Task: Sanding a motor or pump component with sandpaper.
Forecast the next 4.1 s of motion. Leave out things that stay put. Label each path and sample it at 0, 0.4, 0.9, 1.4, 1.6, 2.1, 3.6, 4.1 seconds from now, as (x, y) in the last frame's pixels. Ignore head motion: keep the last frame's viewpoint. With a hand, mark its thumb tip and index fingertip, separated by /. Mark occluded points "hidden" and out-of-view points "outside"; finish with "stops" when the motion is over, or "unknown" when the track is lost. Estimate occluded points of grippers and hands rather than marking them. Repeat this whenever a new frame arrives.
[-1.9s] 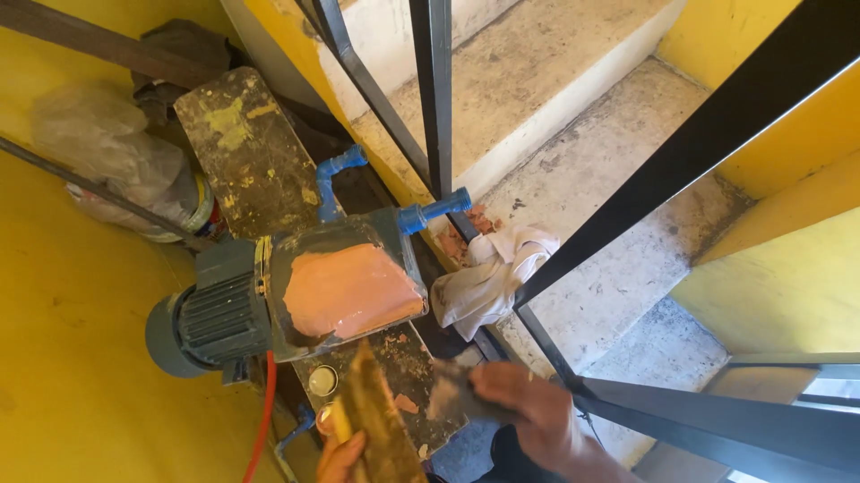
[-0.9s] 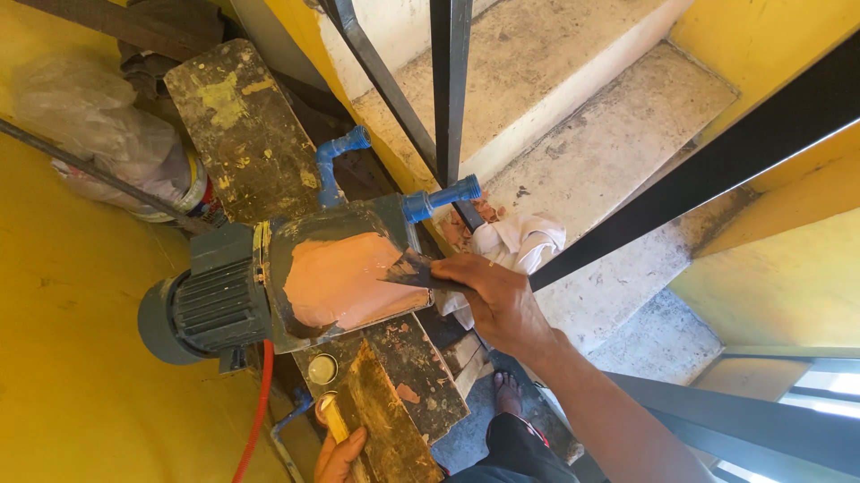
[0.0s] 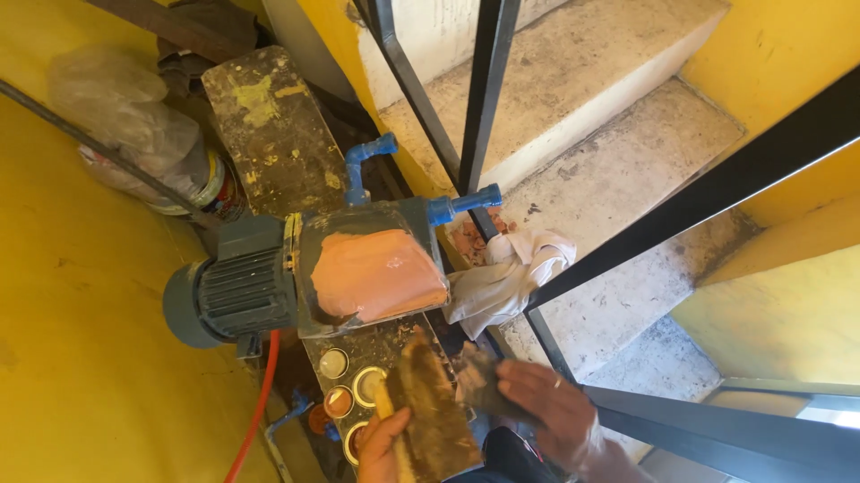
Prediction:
wide putty scraper with wooden grip: (430, 409) (384, 428) (386, 432) (398, 430) (422, 429) (369, 416) (439, 456) (402, 461)
dark flat metal putty blade: (489, 384) (454, 246) (454, 253) (481, 291) (481, 349) (523, 379) (517, 435) (440, 453)
left hand: (402, 414)/(408, 382) (359, 435)/(359, 404) (360, 440)/(363, 407) (370, 437)/(375, 406) (392, 438)/(392, 398) (339, 430)/(334, 388) (413, 460)/(417, 423) (378, 451)/(401, 406)
right hand: (508, 403)/(507, 382) (484, 271)/(459, 250) (471, 274)/(454, 259) (498, 314)/(482, 299) (519, 372)/(495, 349) (534, 411)/(534, 393) (550, 464)/(538, 441) (447, 482)/(438, 458)

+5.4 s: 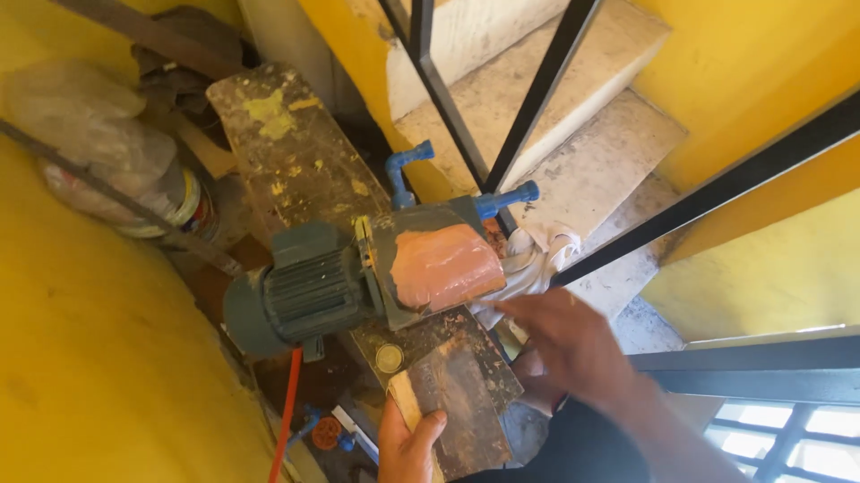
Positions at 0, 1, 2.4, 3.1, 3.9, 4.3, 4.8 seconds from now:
wide putty scraper with wooden grip: (453, 409) (414, 429) (443, 404) (442, 398) (440, 399) (443, 409) (417, 404)
dark flat metal putty blade: (494, 309) (414, 275) hidden hidden (411, 219) (488, 363) (500, 378)
left hand: (436, 417)/(419, 364) (398, 447)/(388, 404) (432, 422)/(415, 375) (435, 414)/(418, 376) (425, 420)/(410, 376) (422, 423)/(425, 384) (395, 410)/(388, 378)
right hand: (531, 343)/(502, 306) (419, 272)/(406, 255) (434, 290)/(404, 273) (435, 283)/(411, 270) (434, 226)/(415, 213) (483, 347)/(470, 334) (518, 421)/(510, 398)

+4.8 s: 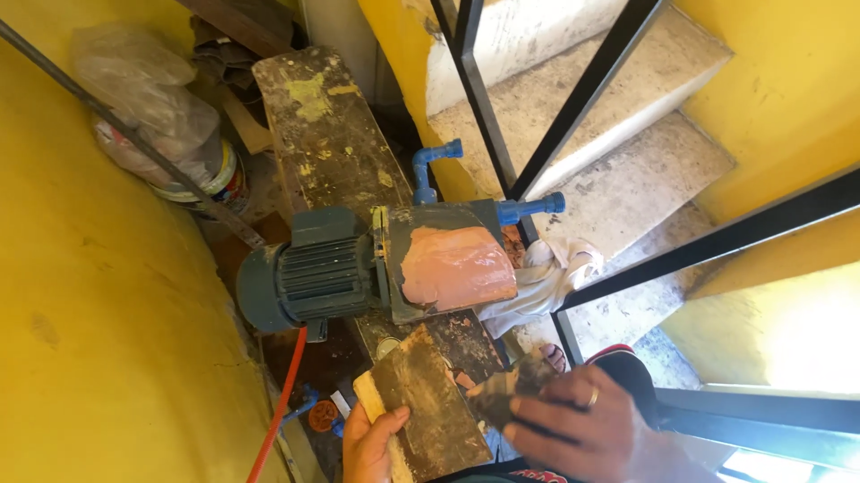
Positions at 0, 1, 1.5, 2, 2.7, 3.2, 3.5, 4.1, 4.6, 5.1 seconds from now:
wide putty scraper with wooden grip: (421, 407) (440, 429) (438, 436) stops
dark flat metal putty blade: (511, 396) (482, 291) (467, 271) (463, 276) (457, 278) (461, 272) (451, 265) (430, 279) (444, 227) (435, 251)
left hand: (398, 409)/(395, 376) (422, 435)/(412, 397) (421, 441)/(413, 402) (417, 446)/(409, 403) stops
right hand: (523, 441)/(518, 418) (498, 290)/(491, 276) (473, 269)/(467, 254) (471, 274)/(464, 257) (460, 274)/(459, 262) (467, 270)/(464, 261) (455, 263)/(456, 252) (436, 275)/(434, 261) (442, 223)/(443, 204) (432, 247)/(434, 229)

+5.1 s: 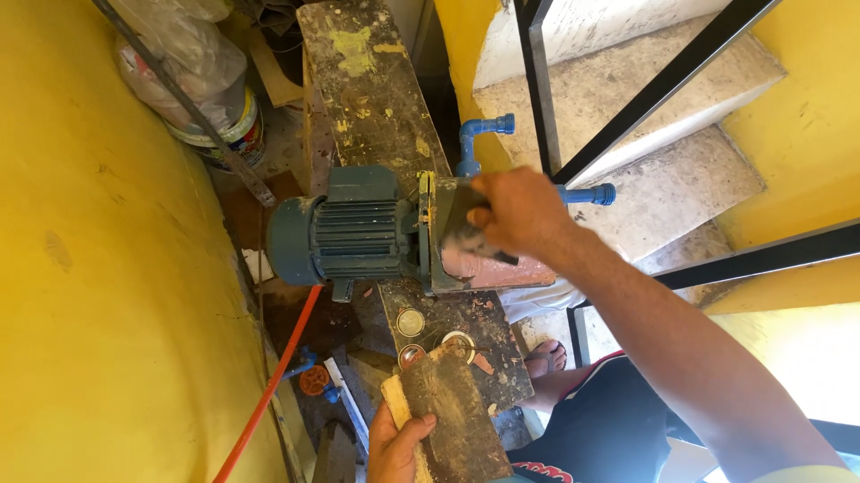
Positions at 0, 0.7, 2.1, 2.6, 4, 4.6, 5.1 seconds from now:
wide putty scraper with wooden grip: (446, 413) (446, 413) (447, 412) (490, 419) (491, 422) (521, 453) (469, 428)
dark flat metal putty blade: (473, 225) (477, 220) (526, 167) (544, 393) (614, 422) (635, 383) (630, 232)
left hand: (427, 420)/(421, 378) (427, 418)/(420, 375) (427, 417)/(426, 378) (476, 402)/(488, 380) (477, 426)/(488, 392) (505, 467)/(503, 436) unknown
right hand: (472, 221)/(474, 203) (473, 212)/(480, 190) (528, 152)/(534, 140) (552, 378)/(531, 363) (621, 440)/(630, 426) (645, 393)/(646, 378) (643, 242)/(639, 226)

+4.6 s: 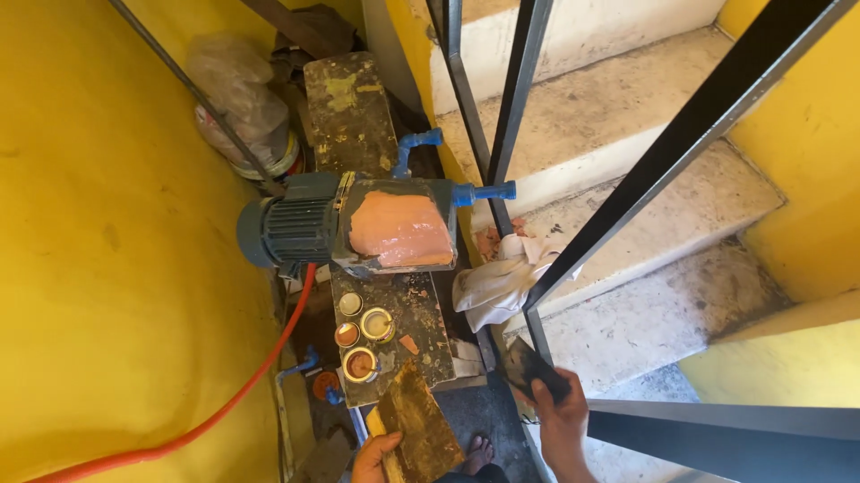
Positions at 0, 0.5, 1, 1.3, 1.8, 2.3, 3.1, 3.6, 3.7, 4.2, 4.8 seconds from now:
wide putty scraper with wooden grip: (415, 427) (392, 409) (376, 396) (380, 390) (425, 397) (442, 424) (392, 407) (392, 414) (391, 409) (389, 399) (392, 413)
dark flat metal putty blade: (532, 372) (478, 206) (456, 201) (486, 209) (514, 364) (487, 418) (438, 417) (425, 398) (421, 382) (415, 384) (465, 340)
right hand: (537, 382)/(547, 369) (489, 214)/(488, 201) (462, 198)/(457, 189) (499, 220)/(500, 208) (531, 384)/(533, 355) (513, 440)/(494, 418) (436, 449)/(420, 419) (426, 435)/(409, 400) (421, 425)/(408, 389) (416, 421)/(399, 391) (469, 337)/(478, 326)

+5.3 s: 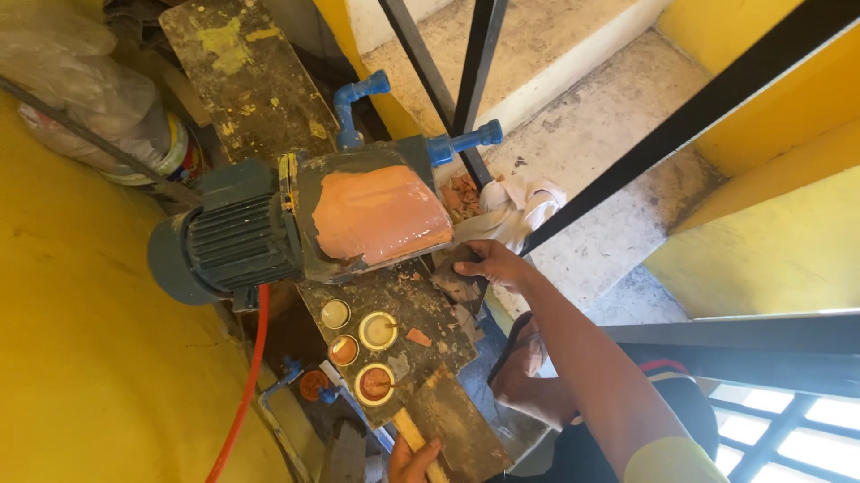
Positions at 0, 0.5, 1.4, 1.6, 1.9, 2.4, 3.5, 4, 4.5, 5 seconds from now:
wide putty scraper with wooden grip: (450, 427) (455, 423) (441, 427) (442, 424) (452, 423) (447, 423) (451, 395) (456, 396) (446, 400) (445, 409)
dark flat metal putty blade: (457, 272) (458, 266) (549, 300) (561, 311) (533, 337) (509, 410) (476, 348) (476, 344) (459, 344) (464, 351)
left hand: (433, 443)/(424, 410) (437, 442)/(426, 407) (426, 435)/(422, 407) (426, 430)/(422, 402) (433, 424)/(433, 395) (425, 425)/(430, 400) (480, 421)/(472, 382) (482, 418)/(474, 379) (478, 412)/(468, 377) (478, 420)/(470, 387)
right hand: (455, 270)/(451, 253) (452, 262)/(451, 242) (561, 296)/(557, 288) (575, 305)/(570, 297) (549, 352)/(549, 336) (515, 429)/(518, 405) (494, 385)/(486, 362) (488, 381)/(484, 355) (485, 375)/(476, 360) (487, 388)/(476, 367)

